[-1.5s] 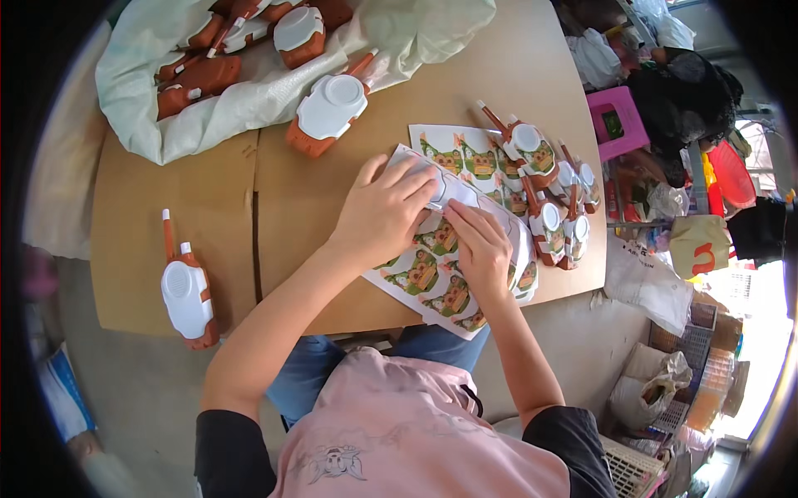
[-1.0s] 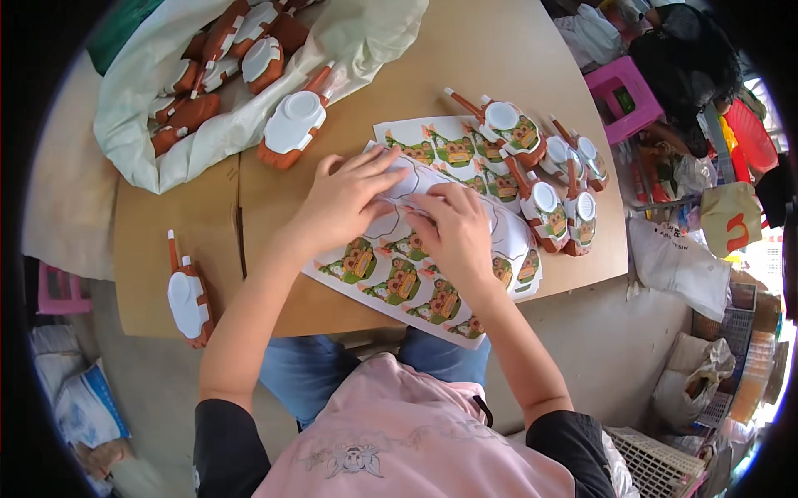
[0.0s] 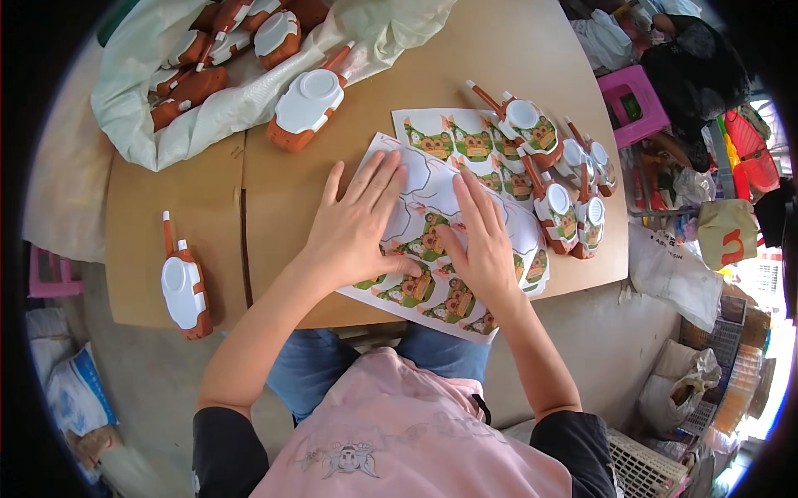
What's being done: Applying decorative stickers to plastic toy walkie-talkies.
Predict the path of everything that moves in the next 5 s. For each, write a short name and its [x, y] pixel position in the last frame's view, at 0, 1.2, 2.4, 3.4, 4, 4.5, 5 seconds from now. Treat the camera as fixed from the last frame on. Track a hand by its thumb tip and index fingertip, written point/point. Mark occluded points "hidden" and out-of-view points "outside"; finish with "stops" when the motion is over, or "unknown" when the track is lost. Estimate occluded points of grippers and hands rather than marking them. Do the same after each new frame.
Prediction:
sheet of cartoon stickers: [426, 239] [445, 202] stops
brown and white toy walkie-talkie: [185, 291] [185, 291] [185, 291] [185, 291] [185, 291] [345, 264] [345, 264]
green cartoon animal sticker: [428, 239] hidden [337, 308] [322, 290] [333, 283] stops
left hand: [405, 265]/[399, 166] [307, 249]/[237, 180] [323, 321]/[309, 312] [317, 314]/[310, 311] [326, 295]/[321, 296] stops
right hand: [446, 226]/[447, 190] [527, 225]/[535, 198] [384, 301]/[385, 279] [378, 268]/[383, 258] [376, 276]/[381, 267] [377, 283]/[382, 279] [375, 281]/[380, 276]

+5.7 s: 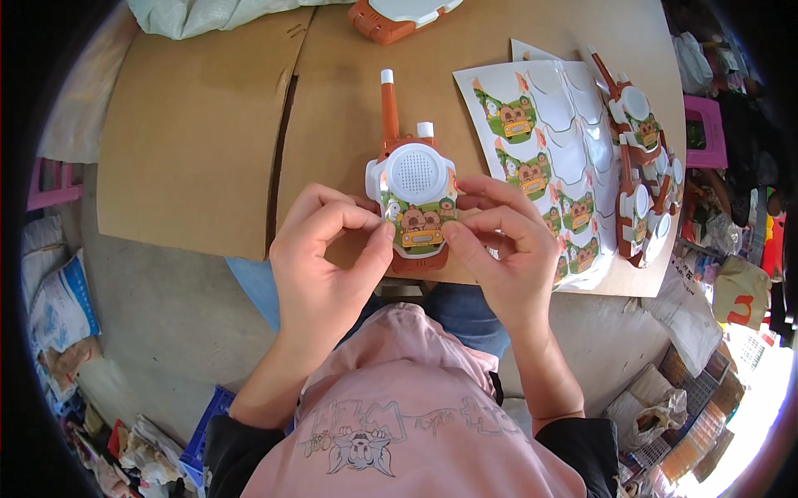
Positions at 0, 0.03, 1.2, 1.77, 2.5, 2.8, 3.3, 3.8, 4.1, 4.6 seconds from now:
right hand: [449, 229]/[455, 225] [449, 229]/[455, 225] [446, 232]/[453, 228] [447, 232]/[454, 228] [445, 231]/[453, 228] [445, 228]/[454, 228] [447, 227]/[456, 225] [447, 222]/[456, 223] [445, 224]/[459, 225] [444, 219]/[454, 149]

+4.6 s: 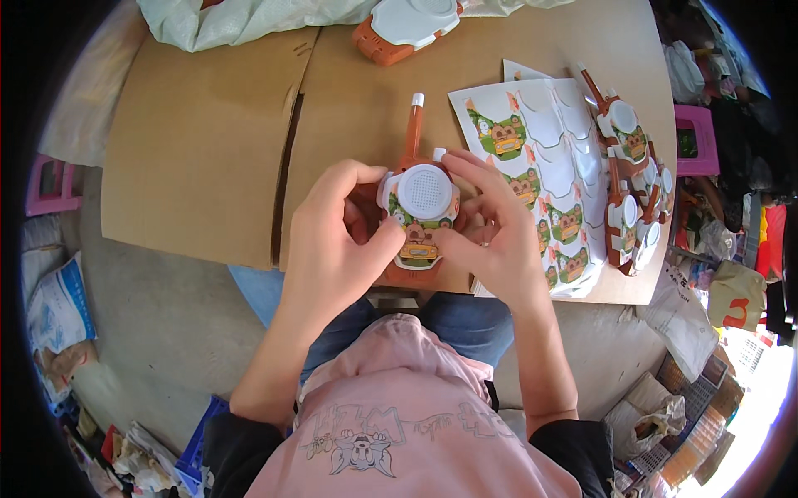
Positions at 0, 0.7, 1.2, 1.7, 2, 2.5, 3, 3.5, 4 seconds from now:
sheet of cartoon stickers: [540, 178] [540, 178] [540, 178] [540, 178] [540, 178] [540, 178] [506, 177] [490, 181] [487, 188]
brown and white toy walkie-talkie: [419, 215] [421, 216] [412, 216] [455, 219] [633, 164] [614, 168] [614, 168] [611, 164] [617, 152]
brown and white toy walkie-talkie: [405, 25] [405, 25] [405, 25] [405, 25] [406, 19] [398, 141] [389, 142] stops
green cartoon animal sticker: [418, 239] [421, 238] [411, 234] [450, 244] [633, 183] [615, 181] [615, 181] [619, 176] [626, 168]
left hand: [393, 220]/[381, 185] [395, 188]/[376, 192] [409, 238]/[384, 184] [406, 204]/[411, 175] [406, 54]/outside [427, 196]/[404, 91] [458, 320]/[502, 266] [440, 312]/[462, 267] [429, 319]/[453, 274]
right hand: [440, 231]/[449, 166] [456, 185]/[441, 166] [441, 225]/[440, 174] [466, 232]/[492, 165] [638, 170]/[644, 135] [630, 225]/[646, 210] [534, 258]/[546, 238] [561, 196]/[569, 176] [585, 192]/[593, 171]

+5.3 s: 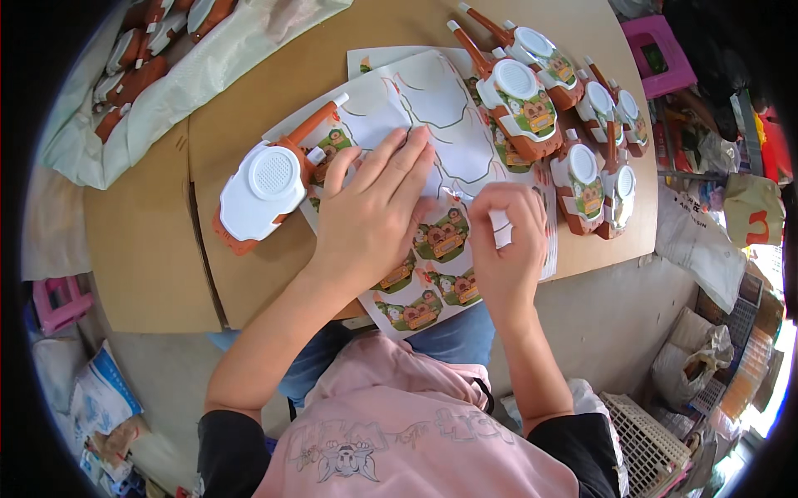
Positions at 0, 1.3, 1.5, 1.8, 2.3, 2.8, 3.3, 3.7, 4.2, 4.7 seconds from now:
sheet of cartoon stickers: [411, 187] [419, 191] [419, 192] [419, 193] [424, 194] [413, 202] [393, 205] stops
brown and white toy walkie-talkie: [262, 193] [262, 193] [262, 193] [262, 193] [262, 193] [262, 193] [289, 245] [295, 254] stops
green cartoon animal sticker: [441, 234] [441, 234] [441, 234] [436, 254] [436, 255] [480, 243] [392, 208] [294, 285] [276, 292] [279, 286]
left hand: [419, 201]/[425, 150] [429, 197]/[431, 159] [441, 262]/[432, 150] [442, 262]/[430, 142] [445, 272]/[430, 142] [432, 299]/[431, 133] [307, 300]/[273, 225] [269, 297]/[254, 284] [279, 291]/[274, 293] [284, 280]/[278, 283]
right hand: [466, 211]/[467, 198] [472, 217]/[460, 193] [477, 228]/[463, 203] [464, 247]/[466, 217] [471, 248]/[474, 237] [527, 235]/[530, 226] [467, 220]/[473, 202] [356, 259]/[356, 244] [343, 268]/[347, 253] [335, 259]/[340, 248]

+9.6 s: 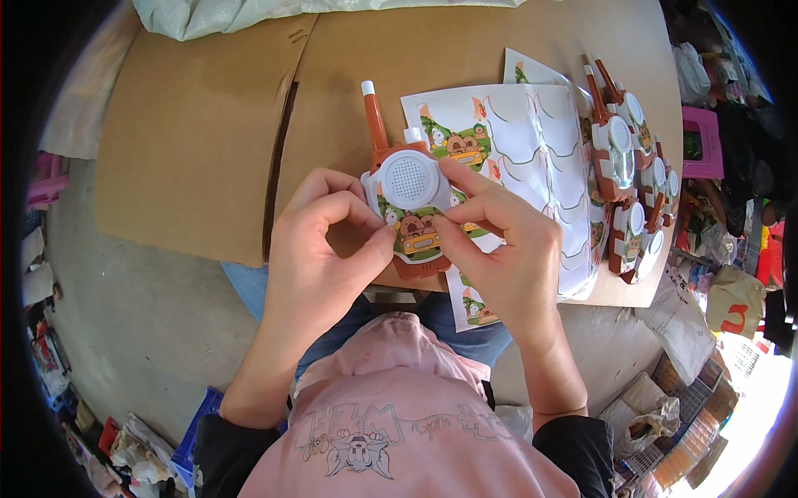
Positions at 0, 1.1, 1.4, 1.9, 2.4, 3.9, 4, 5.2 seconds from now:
brown and white toy walkie-talkie: [411, 205] [411, 206] [410, 207] [413, 210] [416, 207] [522, 227] [556, 235] [650, 189]
brown and white toy walkie-talkie: hidden hidden hidden hidden hidden outside outside [370, 176]
green cartoon animal sticker: [416, 232] [417, 232] [415, 234] [416, 232] [419, 227] [503, 255] [539, 260] hidden
left hand: [385, 237]/[372, 237] [385, 238]/[372, 237] [388, 234]/[366, 237] [387, 226]/[371, 176] [383, 197]/[369, 174] [472, 262]/[463, 204] [492, 257]/[489, 201] [301, 137]/[333, 122]
right hand: [447, 225]/[450, 213] [448, 224]/[450, 215] [447, 223]/[451, 216] [448, 219]/[489, 160] [446, 177]/[447, 174] [504, 263]/[562, 194] [544, 264]/[597, 205] [654, 205]/[670, 200]

